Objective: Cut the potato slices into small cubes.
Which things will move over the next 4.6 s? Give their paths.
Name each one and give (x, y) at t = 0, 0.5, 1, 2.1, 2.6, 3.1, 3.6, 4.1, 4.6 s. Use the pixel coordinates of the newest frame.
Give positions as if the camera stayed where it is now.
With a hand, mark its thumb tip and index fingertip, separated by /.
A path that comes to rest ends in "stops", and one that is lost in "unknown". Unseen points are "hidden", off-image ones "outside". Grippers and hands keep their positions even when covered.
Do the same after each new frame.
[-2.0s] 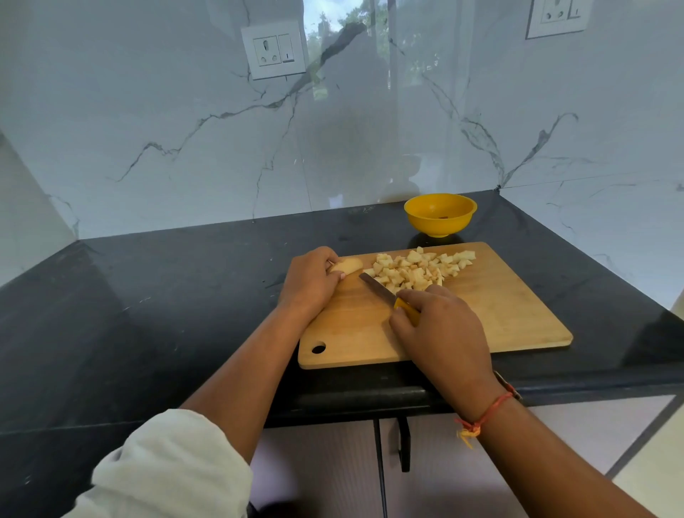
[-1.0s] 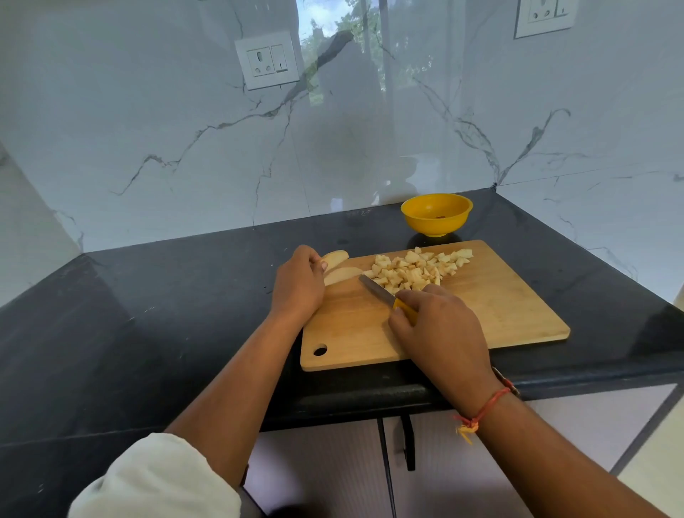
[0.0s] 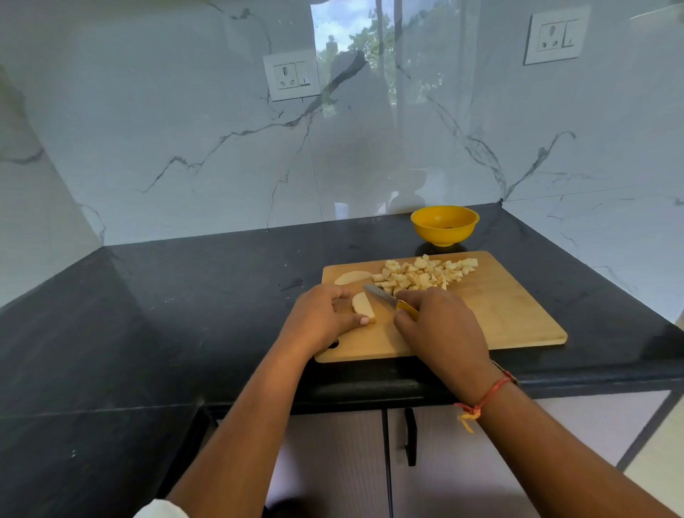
small knife with yellow handle: (393, 302) (377, 305) (366, 304) (366, 302) (376, 310) (391, 327) (397, 330) (409, 316) (408, 315)
left hand: (369, 316)/(354, 289) (373, 314)/(359, 297) (367, 312)/(362, 302) (367, 312)/(361, 303) (370, 312)/(362, 306) (369, 312)/(360, 304) (369, 313)/(360, 304) (371, 317)/(369, 297) (374, 322)/(365, 309)
right hand: (398, 300)/(395, 280) (379, 305)/(372, 291) (375, 310)/(370, 310) (374, 313)/(368, 310) (383, 313)/(376, 305) (401, 334)/(391, 322) (414, 350)/(396, 324) (411, 325)/(405, 297) (411, 322)/(407, 297)

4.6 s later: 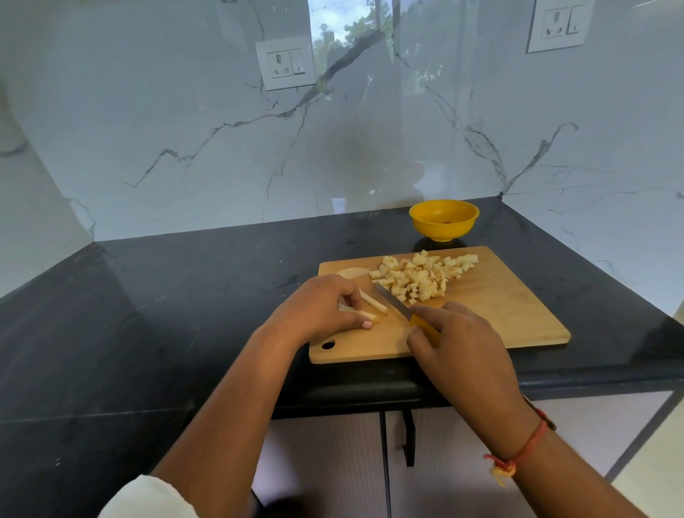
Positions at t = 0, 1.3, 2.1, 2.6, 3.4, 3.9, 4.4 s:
small knife with yellow handle: (407, 314) (391, 306) (389, 302) (395, 307) (384, 307) (394, 306) (376, 305)
left hand: (371, 321)/(363, 307) (370, 295)/(372, 294) (371, 295)/(372, 294) (372, 293)/(371, 294) (367, 296)/(368, 294) stops
right hand: (410, 322)/(406, 295) (397, 313)/(390, 291) (398, 315)/(391, 300) (408, 323)/(398, 305) (395, 317)/(383, 302) (400, 320)/(390, 292) (385, 315)/(374, 300)

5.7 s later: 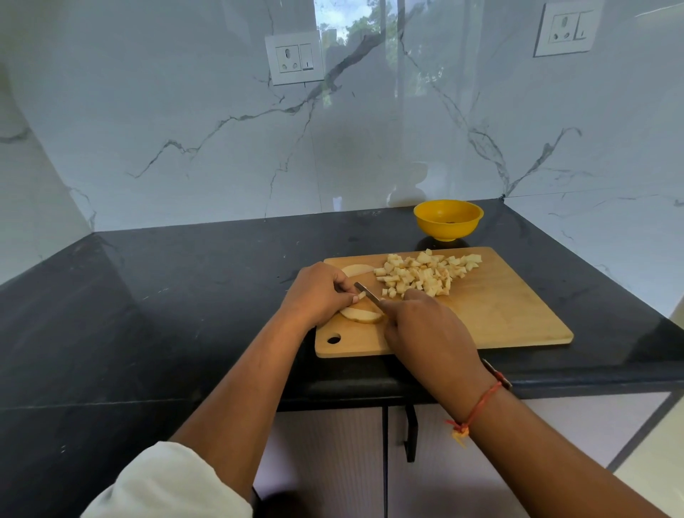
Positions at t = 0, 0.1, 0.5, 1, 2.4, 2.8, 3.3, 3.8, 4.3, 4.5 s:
small knife with yellow handle: (375, 301) (379, 303) (390, 298) (380, 298) (389, 302) (403, 292) (400, 300) (393, 302) (387, 302) (392, 306)
pale potato slice: (361, 314) (361, 314) (361, 314) (361, 314) (361, 314) (361, 314) (369, 301) (367, 293) stops
left hand: (357, 294)/(359, 292) (358, 292)/(359, 290) (363, 289)/(368, 284) (362, 290)/(359, 274) (361, 286)/(354, 269) (372, 277)/(372, 262) (375, 307)/(375, 295) (372, 296)/(369, 287) stops
right hand: (384, 308)/(372, 293) (390, 313)/(379, 298) (401, 311)/(391, 292) (390, 308)/(382, 296) (405, 311)/(391, 291) (411, 310)/(405, 283) (409, 313)/(405, 289) (403, 316)/(396, 294) (396, 312)/(385, 298) (405, 320)/(395, 308)

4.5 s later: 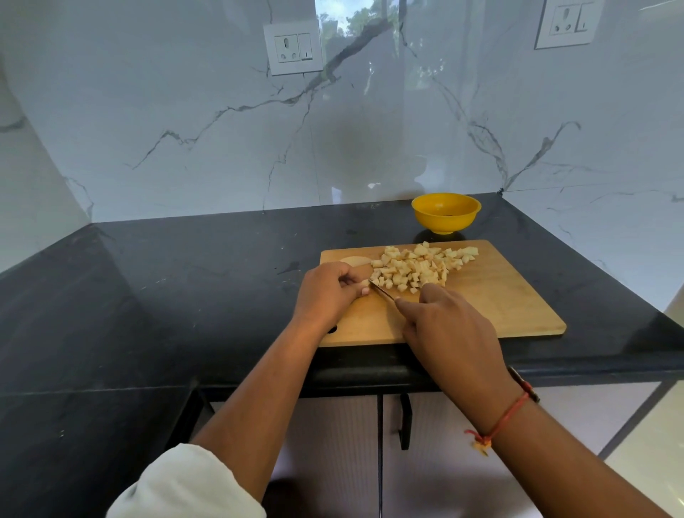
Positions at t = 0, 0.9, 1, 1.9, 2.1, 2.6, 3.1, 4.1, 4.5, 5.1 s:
small knife with yellow handle: (388, 297) (376, 291) (379, 296) (371, 293) (372, 295) (383, 296) (367, 294) (378, 297) (376, 292) (370, 292)
pale potato slice: (363, 284) (358, 287) (356, 287) (352, 289) (351, 289) (352, 287) (347, 289) (353, 290) stops
left hand: (367, 286)/(363, 280) (360, 284)/(362, 279) (361, 284)/(363, 280) (359, 292)/(354, 273) (359, 292)/(354, 274) (358, 291)/(351, 272) (355, 292)/(351, 274) (350, 289)/(349, 275) (357, 296)/(351, 276) (358, 294)/(352, 280)
right hand: (401, 311)/(392, 299) (386, 301)/(377, 292) (392, 306)/(381, 299) (382, 301)/(372, 294) (382, 303)/(373, 295) (395, 308)/(384, 291) (377, 300)/(367, 292) (383, 302)/(374, 288) (384, 291)/(375, 283) (370, 293)/(370, 285)

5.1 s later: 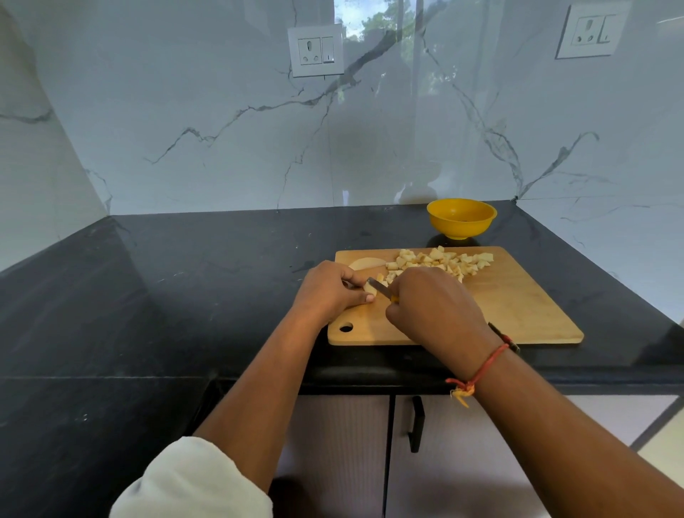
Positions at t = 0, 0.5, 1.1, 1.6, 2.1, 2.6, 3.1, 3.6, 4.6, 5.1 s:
small knife with yellow handle: (387, 293) (384, 296) (403, 306) (418, 302) (401, 299) (390, 297) (391, 302) (394, 302) (396, 301) (379, 298)
left hand: (374, 295)/(368, 281) (373, 296)/(369, 288) (375, 295)/(370, 284) (380, 288)/(373, 273) (371, 289)/(370, 270) (374, 287)/(373, 281) (375, 285)/(372, 281) (368, 287)/(366, 281) (363, 285)/(361, 280) (361, 286)/(361, 282)
right hand: (388, 293)/(387, 286) (386, 296)/(385, 288) (411, 307)/(398, 290) (423, 305)/(412, 280) (407, 302)/(398, 283) (393, 302)/(386, 295) (401, 318)/(392, 292) (400, 310)/(391, 290) (400, 309)/(391, 285) (387, 305)/(376, 293)

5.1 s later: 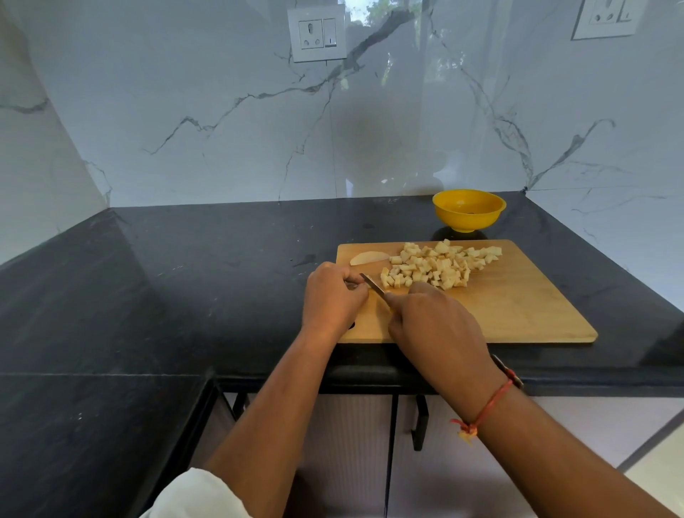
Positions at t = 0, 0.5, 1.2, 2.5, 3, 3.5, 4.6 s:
small knife with yellow handle: (382, 294) (401, 295) (381, 295) (421, 282) (419, 277) (424, 273) (428, 274)
left hand: (363, 281)/(364, 276) (360, 280)/(361, 276) (358, 281)/(362, 280) (359, 272)/(366, 272) (404, 272)/(399, 247) (414, 263)/(413, 246) (371, 256)/(366, 250)
right hand: (390, 301)/(379, 289) (407, 306)/(397, 282) (394, 303)/(380, 289) (425, 286)/(421, 265) (423, 278)/(424, 263) (429, 274)/(429, 259) (432, 275)/(433, 259)

